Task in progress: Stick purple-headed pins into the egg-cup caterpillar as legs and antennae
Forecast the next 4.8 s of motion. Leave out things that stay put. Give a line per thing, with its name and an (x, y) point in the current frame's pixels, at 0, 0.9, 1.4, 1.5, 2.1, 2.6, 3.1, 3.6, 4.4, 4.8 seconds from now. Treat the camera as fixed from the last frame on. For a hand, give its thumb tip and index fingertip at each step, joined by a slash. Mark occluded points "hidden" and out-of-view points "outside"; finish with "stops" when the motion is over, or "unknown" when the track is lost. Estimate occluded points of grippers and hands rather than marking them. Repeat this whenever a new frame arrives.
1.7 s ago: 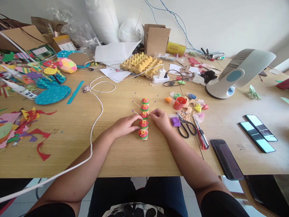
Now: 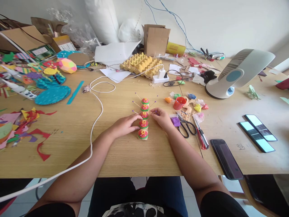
left hand: (140, 127)/(142, 120) (139, 128)/(142, 120) (134, 121)/(128, 122) (132, 116)/(127, 118) (143, 134)/(145, 128) (144, 136)/(146, 136) (143, 137)/(145, 135) (143, 138)/(148, 136) (142, 134)/(146, 132) (141, 135)/(143, 135)
right hand: (151, 114)/(150, 112) (161, 112)/(162, 107) unknown

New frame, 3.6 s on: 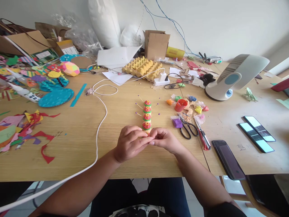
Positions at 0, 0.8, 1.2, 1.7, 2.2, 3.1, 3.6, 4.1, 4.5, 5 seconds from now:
purple-headed pin: hidden hidden hidden hidden hidden hidden hidden (175, 109) (158, 120) (156, 123)
left hand: (147, 140)/(153, 137) (146, 135)/(151, 133) (145, 137)/(148, 137) (144, 137)/(146, 138) (139, 129)/(142, 127) (143, 128)/(142, 128) (143, 129)/(143, 129) (140, 126)/(141, 126) (141, 126)/(141, 126) (145, 129)/(141, 128)
right hand: (149, 143)/(151, 140) (148, 137)/(148, 137) (147, 138)/(149, 140) (147, 135)/(148, 138) (157, 123)/(157, 132) (186, 102)/(186, 102) (184, 103)/(184, 102) (177, 108)/(182, 111) (160, 119)/(166, 121) (159, 121)/(164, 124)

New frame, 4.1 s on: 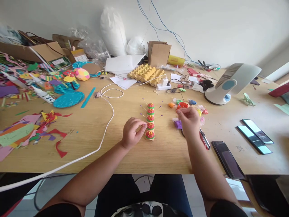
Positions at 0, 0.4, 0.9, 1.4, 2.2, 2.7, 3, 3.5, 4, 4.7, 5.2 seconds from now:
purple-headed pin: (176, 110) (162, 120) (160, 123) (158, 124) (154, 127) (157, 126) (155, 127) stops
right hand: (178, 109)/(183, 113) (163, 119)/(168, 121) (162, 121)/(167, 124) (160, 123)/(164, 125) (157, 127)/(161, 128) (160, 123)/(165, 126) (158, 125)/(162, 127) stops

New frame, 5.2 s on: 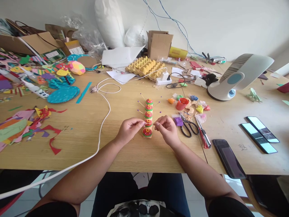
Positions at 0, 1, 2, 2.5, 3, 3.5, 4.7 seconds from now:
purple-headed pin: (151, 124) (150, 125) (150, 125) (149, 125) (147, 125) (140, 120) (142, 120)
left hand: (144, 122)/(145, 125) (143, 122)/(145, 124) (139, 117)/(143, 122) (141, 118)/(144, 125) (146, 125)/(146, 124) (140, 118)/(139, 119) (142, 120)/(140, 120)
right hand: (156, 123)/(161, 126) (155, 124)/(159, 127) (155, 123)/(159, 127) (153, 124)/(158, 128) (150, 128)/(155, 130) stops

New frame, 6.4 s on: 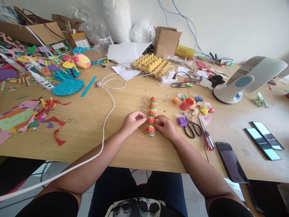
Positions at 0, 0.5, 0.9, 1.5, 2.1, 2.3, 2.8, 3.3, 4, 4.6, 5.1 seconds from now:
left hand: (147, 119)/(145, 118) (146, 118)/(143, 118) (146, 118)/(143, 119) (146, 119)/(144, 118) (144, 120)/(144, 116) (139, 117)/(139, 113) (144, 120)/(143, 113) (154, 131)/(154, 125) (151, 127)/(154, 126) (152, 129)/(154, 128) (152, 130)/(154, 129)
right hand: (154, 125)/(159, 127) (154, 125)/(159, 127) (154, 125)/(159, 127) (154, 125)/(159, 127) (154, 125)/(159, 126) (157, 122)/(161, 124) (157, 119)/(162, 121) (153, 128)/(156, 130) (160, 123)/(156, 128) (192, 101)/(191, 99) unknown

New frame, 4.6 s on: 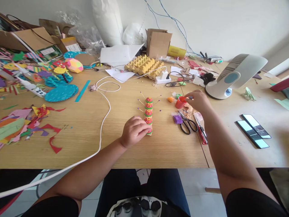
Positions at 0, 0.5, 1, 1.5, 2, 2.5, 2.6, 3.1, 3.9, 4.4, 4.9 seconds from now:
purple-headed pin: hidden hidden hidden hidden hidden hidden hidden (162, 112) (151, 123) stops

